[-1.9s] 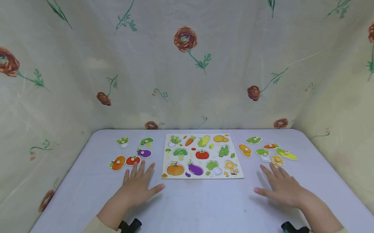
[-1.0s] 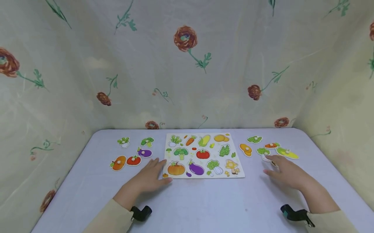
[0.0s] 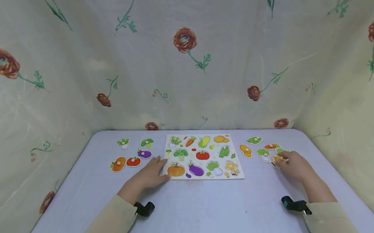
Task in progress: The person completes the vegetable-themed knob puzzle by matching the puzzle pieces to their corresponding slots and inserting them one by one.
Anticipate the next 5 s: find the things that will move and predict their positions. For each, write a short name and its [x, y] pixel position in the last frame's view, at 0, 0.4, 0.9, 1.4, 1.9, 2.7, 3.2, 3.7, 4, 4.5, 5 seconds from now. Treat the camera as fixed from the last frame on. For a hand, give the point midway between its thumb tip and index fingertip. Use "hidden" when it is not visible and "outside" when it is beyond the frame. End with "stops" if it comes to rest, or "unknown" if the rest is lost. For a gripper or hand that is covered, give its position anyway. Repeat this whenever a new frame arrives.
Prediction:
orange mushroom puzzle piece: [277, 161] [277, 161] [277, 161] [277, 161] [269, 157] [244, 159] [233, 167] stops
right hand: [277, 156] [276, 157] [278, 157] [278, 157] [268, 154] [244, 156] [235, 161] [234, 163] [234, 164] [236, 160] [251, 151]

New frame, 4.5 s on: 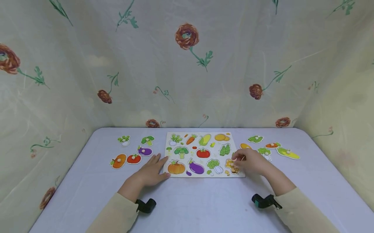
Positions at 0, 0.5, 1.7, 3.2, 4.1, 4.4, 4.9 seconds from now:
napa cabbage puzzle piece: [265, 153] hidden [265, 153] [253, 151] [230, 158] [225, 161] [216, 166]
right hand: [237, 159] [252, 150] [266, 151] [253, 150] [233, 155] [228, 158] [220, 162]

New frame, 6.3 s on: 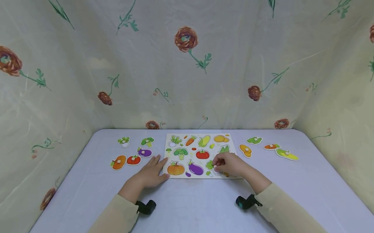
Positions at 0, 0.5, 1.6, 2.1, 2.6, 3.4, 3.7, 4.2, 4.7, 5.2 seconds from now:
orange-yellow potato puzzle piece: [245, 151] [245, 151] [245, 151] [245, 150] [246, 150] [245, 150] [244, 146] [235, 141] [223, 139] [221, 139]
right hand: [219, 164] [227, 155] [249, 146] [249, 146] [248, 147] [248, 147] [247, 143] [238, 138] [229, 136] [225, 136]

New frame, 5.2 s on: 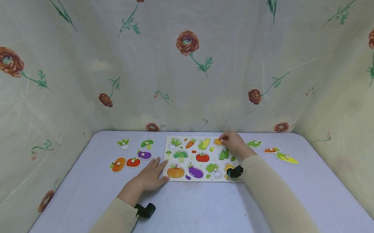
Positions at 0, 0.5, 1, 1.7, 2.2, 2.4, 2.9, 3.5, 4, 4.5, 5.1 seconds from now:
right hand: [225, 139] [224, 139] [225, 139] [233, 135] [246, 136] [251, 137] [258, 139] [257, 141] [257, 141] [255, 141] [250, 142]

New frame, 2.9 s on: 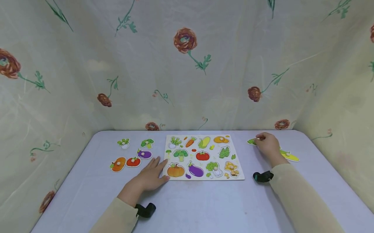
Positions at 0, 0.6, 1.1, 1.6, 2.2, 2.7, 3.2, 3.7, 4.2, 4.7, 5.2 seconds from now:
green pea pod puzzle piece: [253, 141] [254, 141] [253, 142] [252, 142] [247, 144] [238, 148] [225, 153] stops
right hand: [258, 137] [257, 139] [257, 139] [256, 138] [251, 140] [242, 144] [230, 148] [228, 148] [227, 149] [228, 149] [233, 145]

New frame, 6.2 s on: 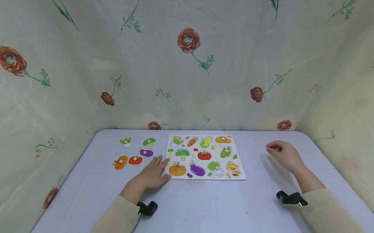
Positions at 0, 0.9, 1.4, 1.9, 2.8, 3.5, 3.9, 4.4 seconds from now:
yellow corn puzzle piece: [289, 156] [289, 156] [288, 156] [288, 156] [283, 156] [260, 150] [240, 143] [218, 140]
right hand: [267, 145] [287, 150] [289, 152] [290, 152] [284, 152] [260, 145] [242, 140] [223, 137]

